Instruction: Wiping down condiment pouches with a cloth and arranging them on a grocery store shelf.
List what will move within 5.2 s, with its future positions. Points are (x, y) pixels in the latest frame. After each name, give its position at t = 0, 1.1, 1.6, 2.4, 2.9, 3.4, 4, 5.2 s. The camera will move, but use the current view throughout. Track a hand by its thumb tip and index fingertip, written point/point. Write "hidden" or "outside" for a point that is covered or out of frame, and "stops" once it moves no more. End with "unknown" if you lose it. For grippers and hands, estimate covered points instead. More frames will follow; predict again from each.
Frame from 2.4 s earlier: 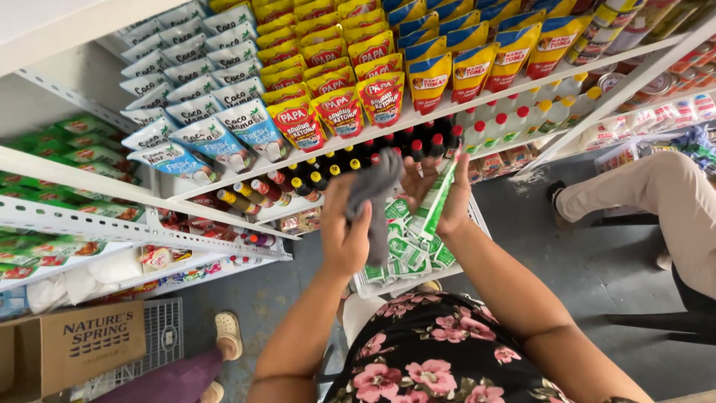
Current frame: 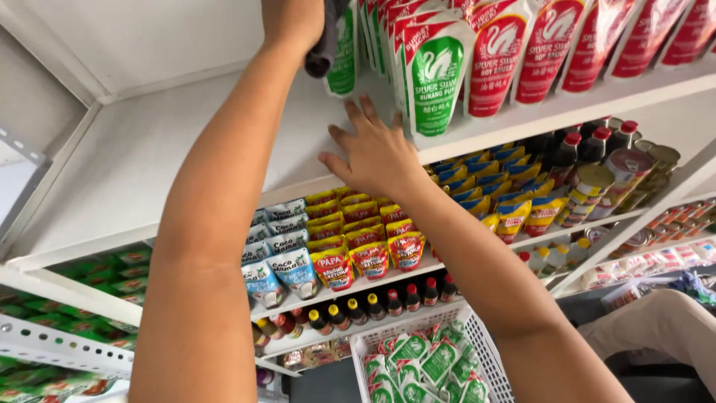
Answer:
dark gray cloth: hidden (336, 26) (339, 29) (338, 49) (346, 99) (341, 94) (384, 305) (410, 400)
right hand: (324, 159)/(334, 130) (324, 161)/(335, 136) (324, 159)/(337, 136) (325, 158)/(339, 137) (325, 158)/(338, 136) (326, 155)/(341, 135) (424, 301)/(424, 291) (474, 384)/(472, 381)

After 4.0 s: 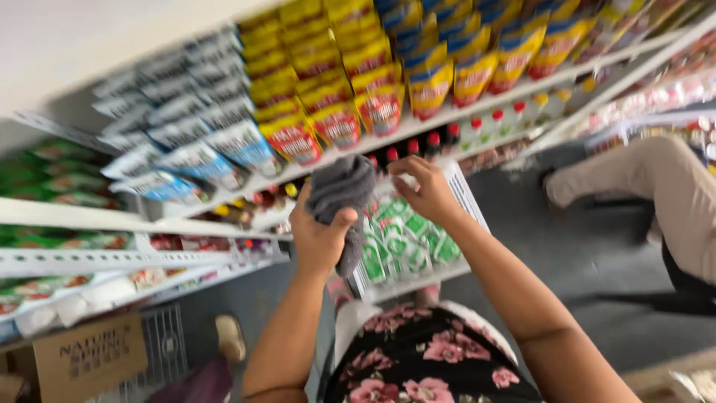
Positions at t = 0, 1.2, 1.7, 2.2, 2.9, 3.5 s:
dark gray cloth: (341, 199) (383, 255) (417, 241) (388, 258) (436, 231) (351, 233)
green Silver Swan vinegar pouch: hidden (419, 252) (426, 229) (419, 230) (417, 204) (423, 225)
left hand: (357, 208)/(340, 174) (409, 245)/(413, 238) (416, 244)/(420, 239) (378, 277)/(392, 254) (433, 255)/(443, 225) (355, 235)/(343, 210)
right hand: (395, 180)/(395, 168) (443, 245)/(442, 242) (453, 235)/(445, 241) (445, 194)/(398, 206) (474, 189)/(409, 189) (433, 183)/(404, 186)

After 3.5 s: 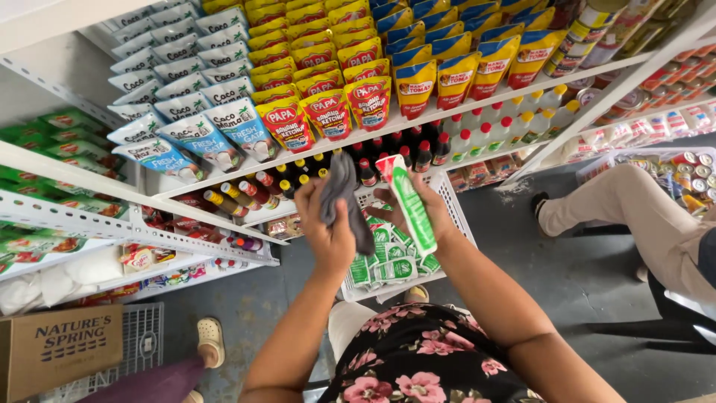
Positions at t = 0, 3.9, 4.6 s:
dark gray cloth: (343, 199) outside (357, 251)
green Silver Swan vinegar pouch: (409, 205) outside hidden
left hand: (347, 201)/(338, 180) outside (363, 246)/(363, 240)
right hand: (421, 170)/(395, 172) outside (406, 220)/(406, 212)

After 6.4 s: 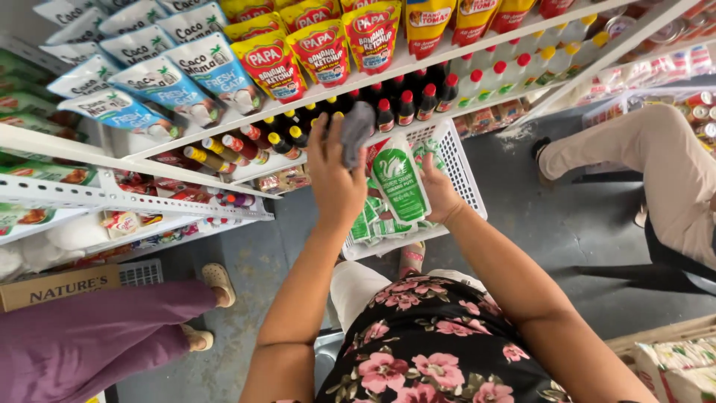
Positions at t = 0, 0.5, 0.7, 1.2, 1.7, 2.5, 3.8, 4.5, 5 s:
dark gray cloth: (357, 132) (428, 196) (421, 226) (389, 168) (397, 147) (364, 177) hidden outside outside
green Silver Swan vinegar pouch: (397, 179) (401, 160) (419, 156) (408, 180) (422, 179) (428, 115) hidden outside outside
left hand: (366, 151)/(346, 123) (414, 222)/(425, 187) (413, 239)/(417, 217) (390, 185)/(384, 160) (397, 180)/(398, 143) (367, 187)/(370, 154) unknown
right hand: (431, 152)/(382, 163) (463, 143)/(389, 146) (454, 145)/(404, 134) (454, 150)/(386, 156) (417, 148)/(385, 134) (455, 96)/(431, 87) outside outside outside

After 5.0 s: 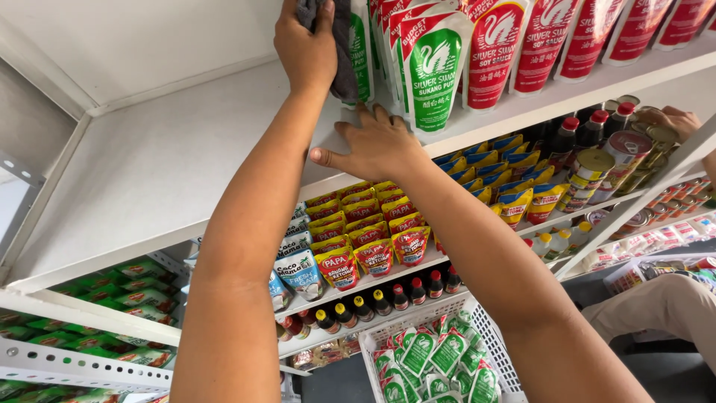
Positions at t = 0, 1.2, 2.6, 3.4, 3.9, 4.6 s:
dark gray cloth: (339, 47) (329, 60) (317, 117) (410, 321) (421, 388) (443, 391)
green Silver Swan vinegar pouch: (358, 50) (353, 60) (340, 53) hidden hidden hidden
left hand: (329, 0)/outside (328, 20)/(314, 12) (330, 105)/(322, 105) (422, 329)/(419, 300) (428, 387)/(417, 369) (447, 386)/(438, 377)
right hand: (312, 157)/(342, 126) (307, 153)/(336, 127) (307, 148)/(350, 137) (437, 302)/(439, 284) (457, 367)/(460, 357) (468, 372)/(470, 375)

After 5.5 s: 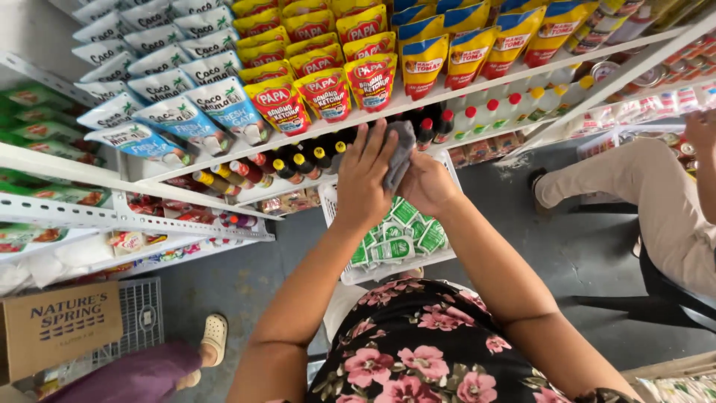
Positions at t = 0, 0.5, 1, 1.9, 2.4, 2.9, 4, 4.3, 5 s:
dark gray cloth: (397, 154) (349, 213) (421, 184) (358, 112) hidden hidden hidden outside (373, 233)
green Silver Swan vinegar pouch: (408, 196) (427, 175) (429, 185) (376, 133) hidden hidden hidden hidden hidden
left hand: (387, 173)/(392, 137) (348, 212)/(343, 189) (411, 207)/(427, 174) (333, 134)/(360, 87) unknown
right hand: (413, 147)/(388, 146) (444, 122)/(414, 126) (428, 131)/(400, 112) (410, 53)/(376, 75) outside outside outside outside (419, 200)/(418, 200)

